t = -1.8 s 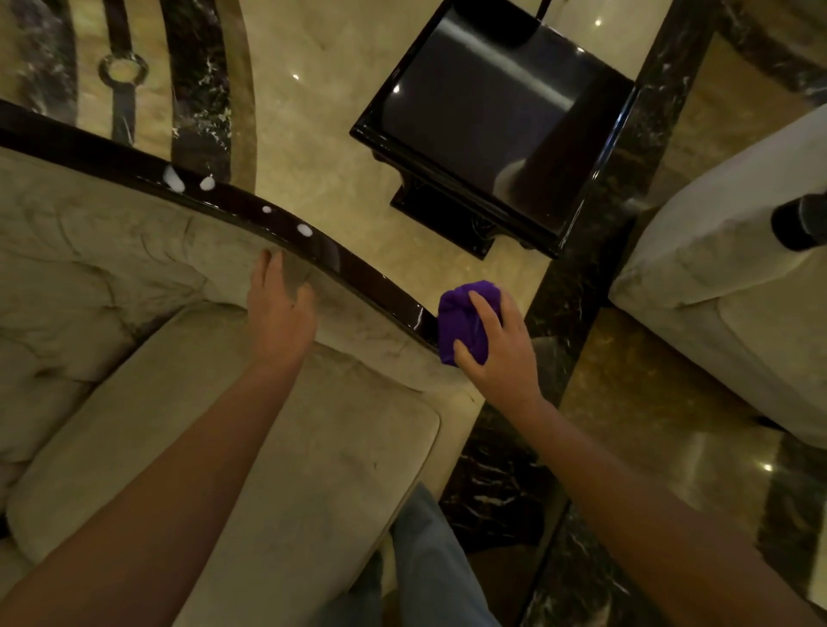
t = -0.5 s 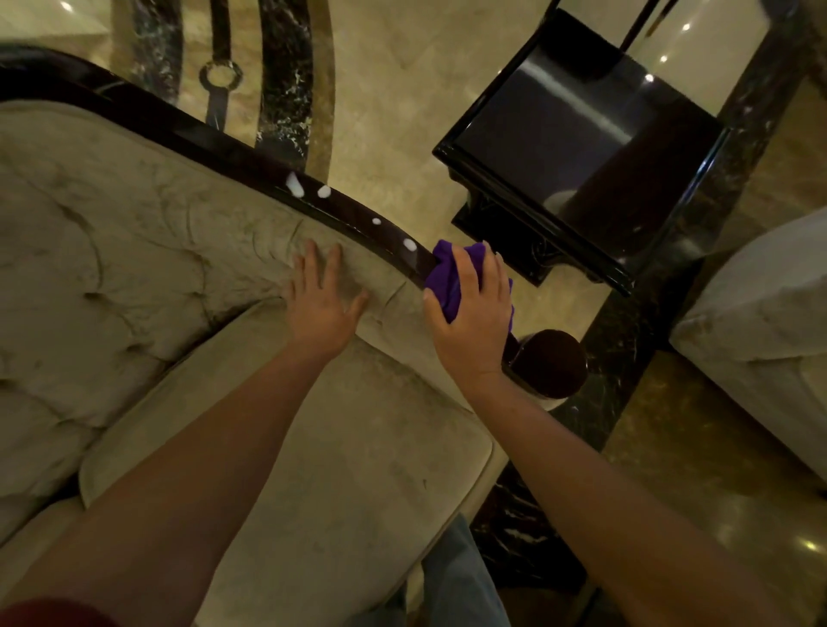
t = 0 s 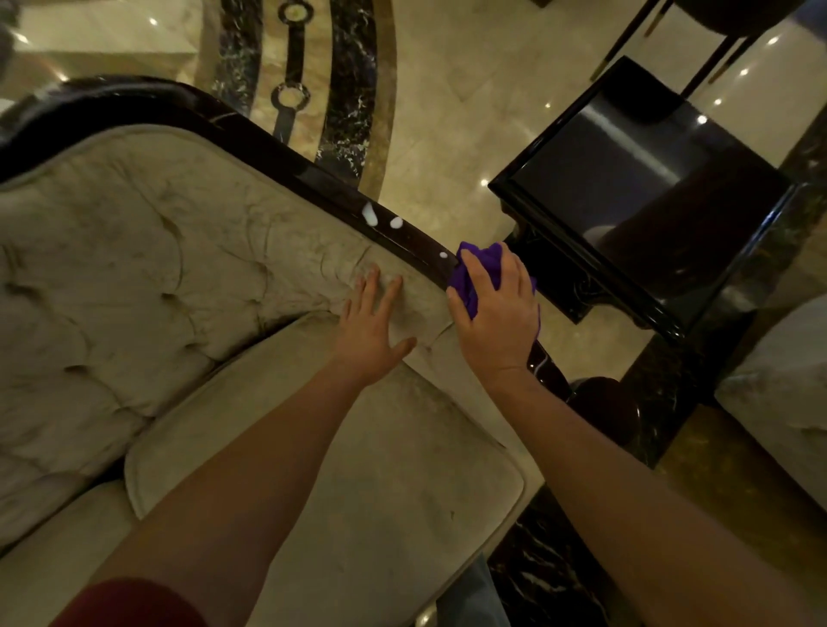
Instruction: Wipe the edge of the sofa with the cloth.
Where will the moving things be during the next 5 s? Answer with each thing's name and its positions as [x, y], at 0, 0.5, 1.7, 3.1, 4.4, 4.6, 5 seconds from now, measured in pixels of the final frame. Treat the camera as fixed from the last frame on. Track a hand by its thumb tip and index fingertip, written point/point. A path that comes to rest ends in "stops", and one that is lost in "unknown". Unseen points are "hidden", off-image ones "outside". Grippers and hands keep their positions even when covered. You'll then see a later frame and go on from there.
purple cloth: [486, 279] [450, 251] [346, 183] [210, 84] outside outside outside
left hand: [415, 339]/[395, 275] [334, 266]/[334, 233] [221, 227]/[216, 182] outside outside outside outside
right hand: [455, 288]/[477, 252] [416, 257]/[433, 221] [304, 205]/[330, 153] [194, 89]/[222, 51] outside outside outside

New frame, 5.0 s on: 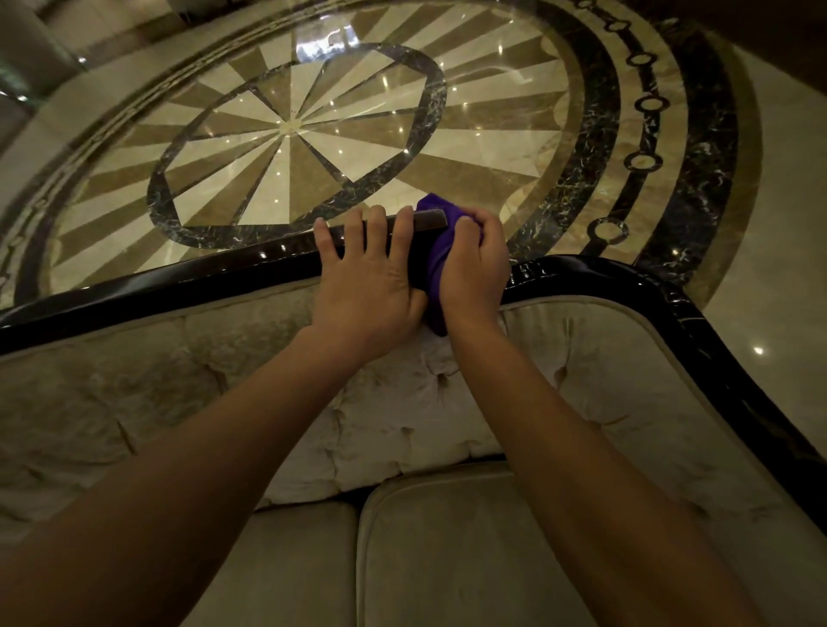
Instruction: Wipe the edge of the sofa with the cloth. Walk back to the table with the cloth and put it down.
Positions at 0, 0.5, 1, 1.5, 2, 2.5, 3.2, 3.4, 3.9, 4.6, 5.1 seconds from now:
purple cloth: [445, 256] [613, 272] [748, 621] hidden hidden hidden hidden hidden hidden hidden hidden
left hand: [420, 280]/[403, 207] [413, 276]/[397, 211] [500, 394]/[504, 363] unknown
right hand: [464, 224]/[454, 212] [673, 229]/[640, 223] outside/[739, 462] unknown

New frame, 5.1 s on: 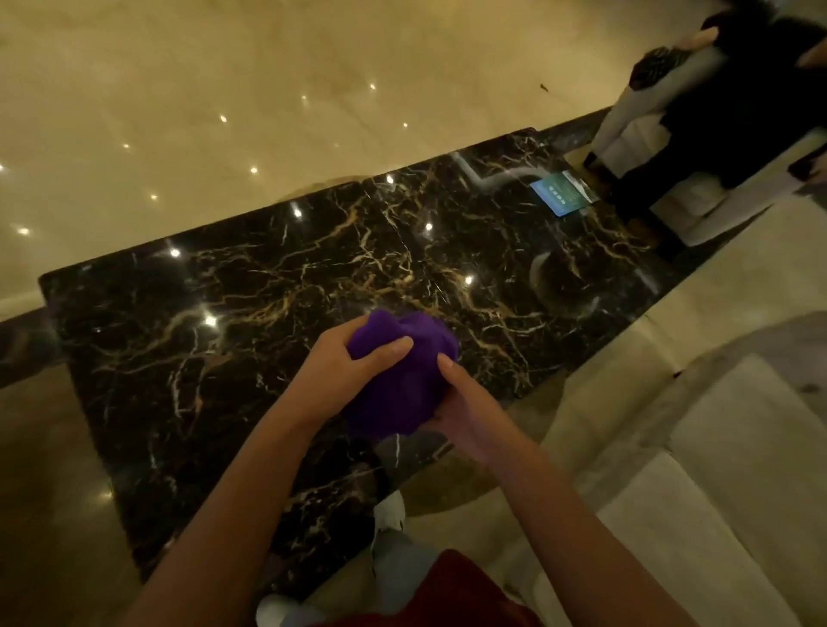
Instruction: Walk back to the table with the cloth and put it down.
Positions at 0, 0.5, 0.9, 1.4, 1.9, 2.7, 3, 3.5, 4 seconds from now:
purple cloth: [399, 372] [523, 324] [565, 316] [577, 252] [558, 232] [508, 250] [499, 278] [484, 330] [481, 330]
left hand: [414, 340]/[409, 328] [519, 283]/[493, 255] [544, 291]/[536, 300] [572, 237]/[565, 224] [543, 231]/[529, 220] [496, 247]/[486, 243] [490, 279]/[481, 274] [474, 332]/[466, 332] [460, 336]/[442, 339]
right hand: [429, 355]/[410, 351] [546, 330]/[530, 315] [588, 312]/[574, 294] [590, 260]/[572, 253] [570, 230]/[569, 207] [515, 248]/[511, 238] [508, 280]/[503, 272] [490, 325]/[489, 322] [490, 318]/[496, 308]

